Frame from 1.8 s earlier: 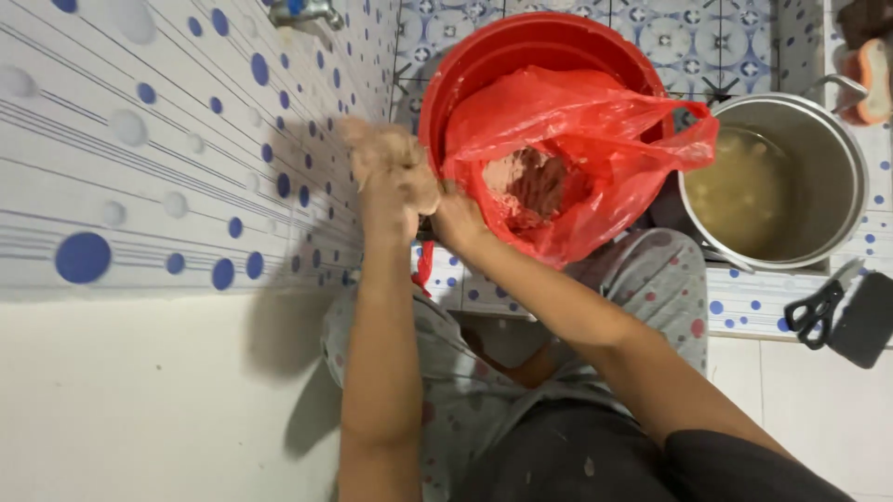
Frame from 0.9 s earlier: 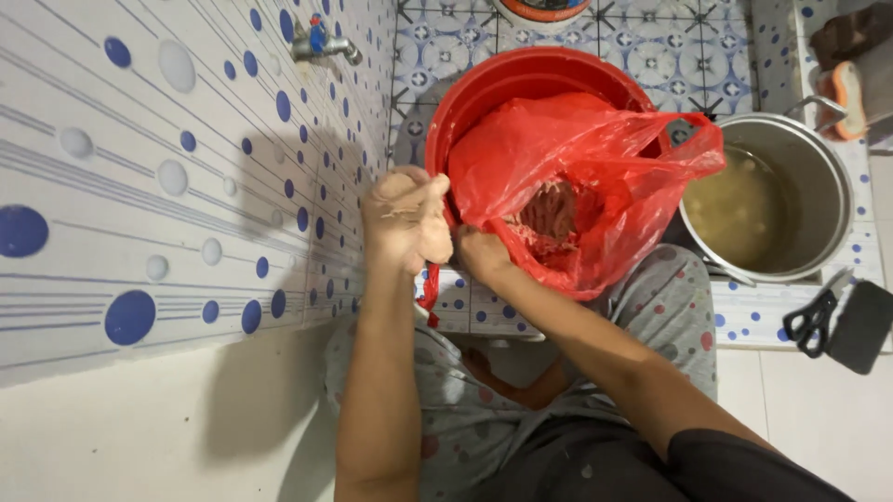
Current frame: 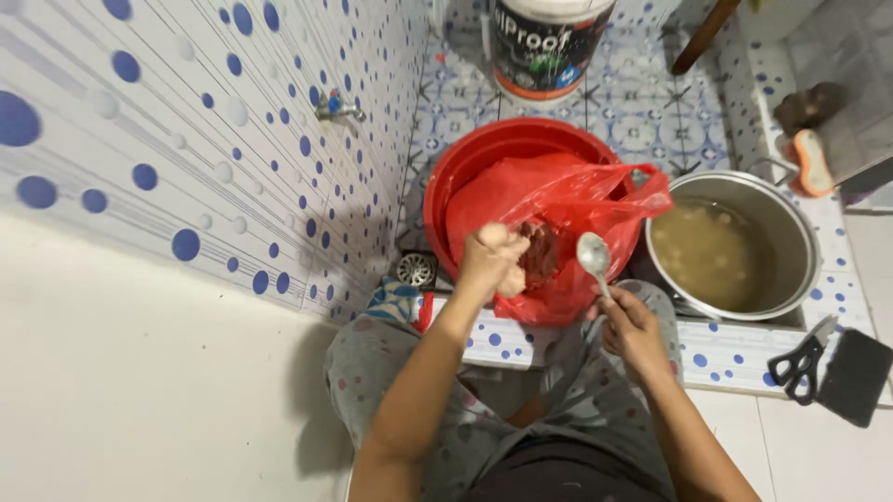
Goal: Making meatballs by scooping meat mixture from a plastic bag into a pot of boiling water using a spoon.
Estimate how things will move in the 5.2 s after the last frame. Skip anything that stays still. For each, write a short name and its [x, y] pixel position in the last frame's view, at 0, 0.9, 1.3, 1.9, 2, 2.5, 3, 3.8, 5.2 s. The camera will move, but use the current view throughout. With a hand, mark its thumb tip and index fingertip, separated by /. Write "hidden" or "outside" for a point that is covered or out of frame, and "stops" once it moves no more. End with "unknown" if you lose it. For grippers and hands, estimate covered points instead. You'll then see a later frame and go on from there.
metal spoon: [599, 268] [627, 312] [622, 305] [590, 302] [582, 298] [571, 311] [719, 274] [569, 311] [613, 268]
handful of pink meat paste: [505, 258] [534, 315] [530, 314] [537, 320] [533, 320] [531, 314] [520, 312] [533, 285] [544, 257]
pink meatball: hidden hidden [520, 293] [532, 300] [525, 297] [553, 303] [702, 263] hidden hidden
left hand: [524, 236]/[515, 242] [551, 293]/[549, 303] [554, 306]/[540, 299] [566, 316]/[554, 299] [551, 314]/[547, 308] [542, 306]/[540, 300] [530, 294]/[518, 286] [519, 249]/[518, 253] [570, 242]/[540, 249]
right hand: [607, 298]/[594, 288] [653, 352]/[639, 336] [643, 347]/[632, 331] [626, 335]/[615, 322] [619, 333]/[609, 324] [602, 324]/[593, 322] [731, 285]/[728, 278] [592, 326]/[582, 317] [642, 293]/[634, 281]

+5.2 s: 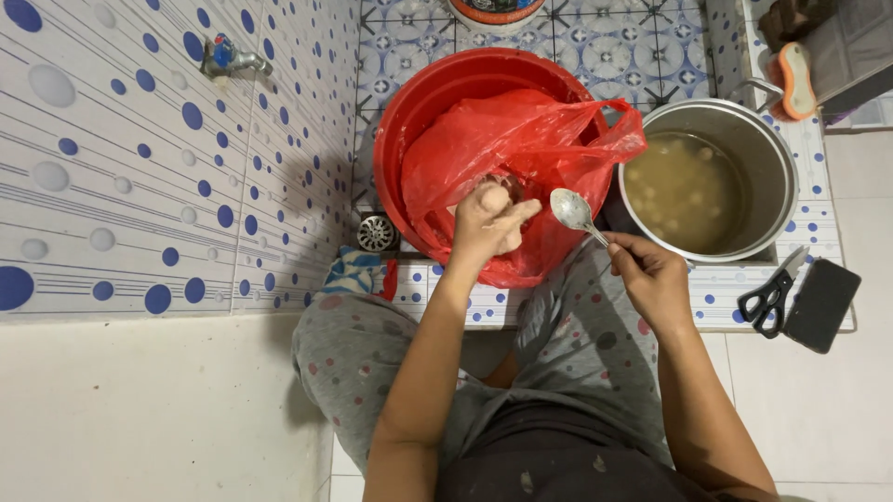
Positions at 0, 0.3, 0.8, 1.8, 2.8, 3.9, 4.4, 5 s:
metal spoon: [582, 220] [583, 220] [585, 219] [540, 198] [685, 205] [541, 244] [578, 229] [580, 222]
handful of pink meat paste: [504, 218] [504, 217] [499, 215] [510, 223] [497, 231] [496, 206] [493, 207] [499, 200]
pink meatball: [493, 199] hidden hidden [505, 208] [669, 199] hidden hidden hidden
left hand: [532, 197]/[499, 209] [517, 198]/[510, 194] [516, 184]/[515, 197] [533, 226]/[522, 210] [508, 214]/[496, 224] [525, 199]/[512, 197] [501, 202]/[501, 204] [515, 194]/[510, 197]
right hand: [613, 246]/[605, 233] [615, 246]/[609, 235] [615, 246]/[608, 233] [583, 233]/[569, 219] [703, 218]/[700, 212] [571, 260]/[562, 250] [608, 255]/[601, 243] [611, 247]/[604, 236]

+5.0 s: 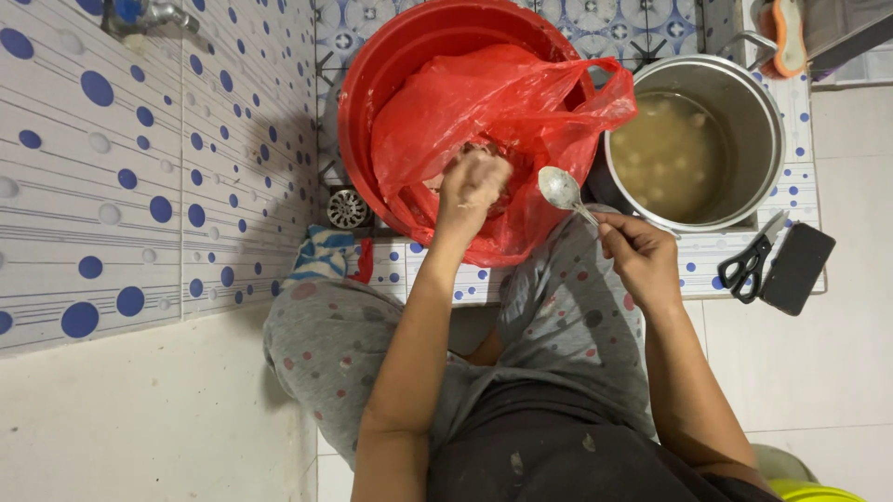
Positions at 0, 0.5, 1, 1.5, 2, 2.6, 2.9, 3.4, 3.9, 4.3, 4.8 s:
metal spoon: [572, 198] [571, 195] [573, 193] [577, 185] [513, 167] [612, 162] [677, 172] [597, 164] [544, 202] [777, 140] [815, 241]
handful of pink meat paste: [484, 176] [484, 184] [489, 183] [489, 181] [492, 193] [489, 190] [488, 191] [489, 185] [507, 179] [470, 178] [459, 192]
pink meatball: hidden [477, 174] [481, 176] [483, 179] [485, 181] [598, 147] [663, 164] hidden hidden hidden hidden
left hand: [502, 169]/[496, 172] [513, 175]/[501, 187] [517, 176]/[509, 165] [510, 165]/[505, 167] [519, 184]/[507, 199] [499, 184]/[487, 195] [503, 188]/[487, 195] [520, 164]/[489, 176] [538, 178]/[530, 181] [486, 155]/[471, 159] [454, 174]/[453, 187]
right hand: [605, 226]/[597, 214] [605, 223]/[598, 210] [606, 220]/[599, 208] [611, 215]/[603, 202] [561, 202]/[545, 195] [652, 199]/[642, 182] [687, 188]/[686, 185] [635, 198]/[633, 193] [571, 208]/[558, 201] [776, 196]/[769, 201] [806, 266]/[796, 270]

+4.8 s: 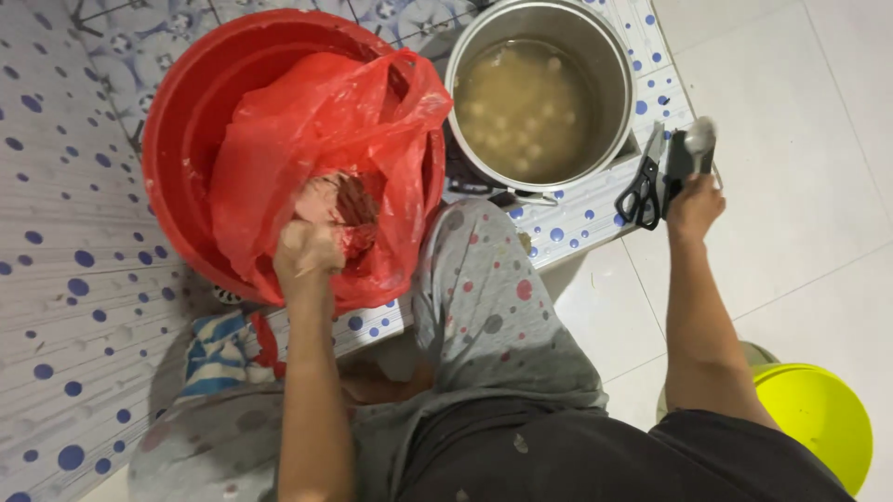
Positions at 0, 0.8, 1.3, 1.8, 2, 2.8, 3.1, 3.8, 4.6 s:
metal spoon: [699, 148] [518, 216] [461, 246] [459, 229] [488, 171] [311, 230] [360, 239] [540, 117] [364, 264]
handful of pink meat paste: [317, 247] [319, 233] [313, 228] [320, 231] [330, 233] [327, 236] [339, 227] [336, 228] [322, 240]
pink meatball: hidden hidden hidden hidden [319, 224] [315, 225] [340, 235] hidden hidden
left hand: [302, 231]/[307, 244] [305, 219]/[316, 211] [313, 213]/[306, 227] [347, 213]/[335, 211] [365, 211]/[343, 222] [344, 220]/[337, 238] [358, 221]/[352, 215] [352, 211]/[338, 232] [310, 201]/[310, 213]
right hand: [698, 176]/[692, 181] [538, 254]/[520, 257] [477, 277]/[468, 280] [480, 264]/[471, 270] [508, 219]/[489, 228] [370, 252]/[357, 249] [408, 240]/[403, 238] [560, 136]/[552, 130] [402, 282]/[391, 277]

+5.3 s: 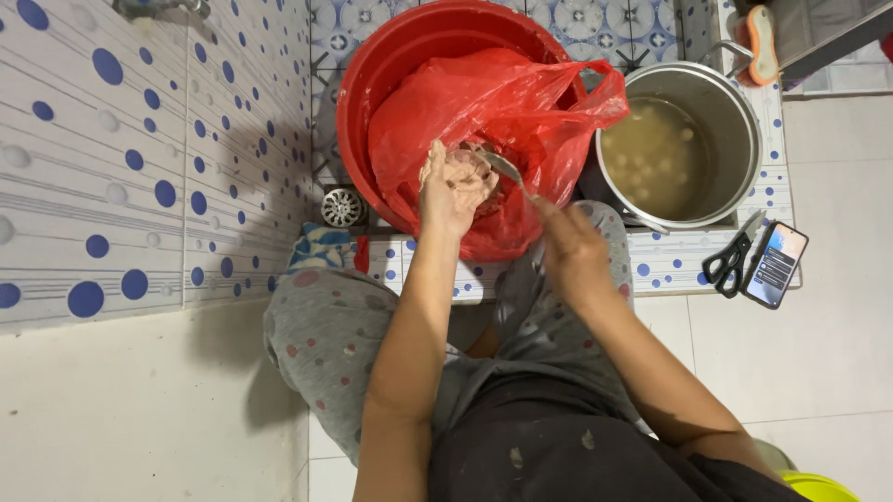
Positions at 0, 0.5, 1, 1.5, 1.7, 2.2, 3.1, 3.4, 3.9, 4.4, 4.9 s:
metal spoon: [508, 170] [489, 212] [573, 168] [577, 178] [577, 177] [575, 176] [578, 173] [606, 158] [524, 164] [528, 200] [661, 178]
handful of pink meat paste: [463, 177] [474, 186] [466, 179] [486, 174] [492, 176] [490, 178] [485, 185] [489, 172] [497, 191] [488, 203] [478, 195]
pink meatball: hidden hidden hidden hidden hidden hidden [480, 177] [485, 178] [494, 180] [511, 192] [648, 172]
left hand: [436, 138]/[471, 151] [457, 157]/[476, 170] [482, 154]/[475, 164] [517, 159]/[502, 162] [524, 170]/[512, 165] [509, 165]/[509, 169] [515, 181]/[502, 176] [510, 182]/[495, 175] [525, 187]/[509, 182] [503, 201]/[501, 193] [491, 191]/[484, 198]
right hand: [551, 224]/[535, 206] [534, 242]/[516, 233] [597, 208]/[590, 196] [594, 216]/[589, 203] [592, 214]/[588, 201] [591, 212]/[587, 199] [593, 210]/[589, 198] [619, 199]/[617, 187] [576, 200]/[558, 193] [567, 217]/[555, 212] [673, 192]/[672, 183]

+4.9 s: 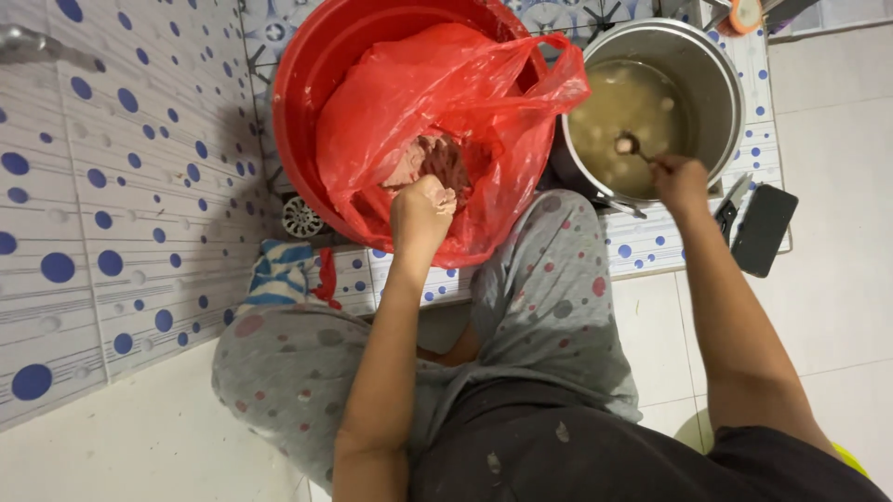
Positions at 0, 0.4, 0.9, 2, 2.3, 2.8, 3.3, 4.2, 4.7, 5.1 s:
metal spoon: [638, 151] [642, 95] [477, 220] [475, 204] [457, 212] [439, 234] [442, 221] [546, 193] [550, 193] [542, 198]
handful of pink meat paste: [435, 198] [433, 191] [436, 192] [417, 200] [409, 205] [405, 212] [419, 205] [437, 205] [445, 209] [438, 216]
left hand: [449, 193]/[443, 200] [454, 179]/[442, 186] [456, 183]/[460, 182] [385, 162]/[409, 200] [395, 166]/[400, 208] [379, 162]/[397, 195] [396, 173]/[431, 190] [465, 207]/[453, 209] [457, 205]/[457, 194] [473, 218]/[458, 214]
right hand: [651, 164]/[650, 155] [666, 142]/[656, 134] [502, 226]/[493, 221] [507, 228]/[499, 221] [491, 239]/[478, 231] [469, 273]/[451, 258] [487, 259]/[465, 247] [568, 243]/[565, 220] [570, 243]/[567, 222] [567, 244]/[559, 224]

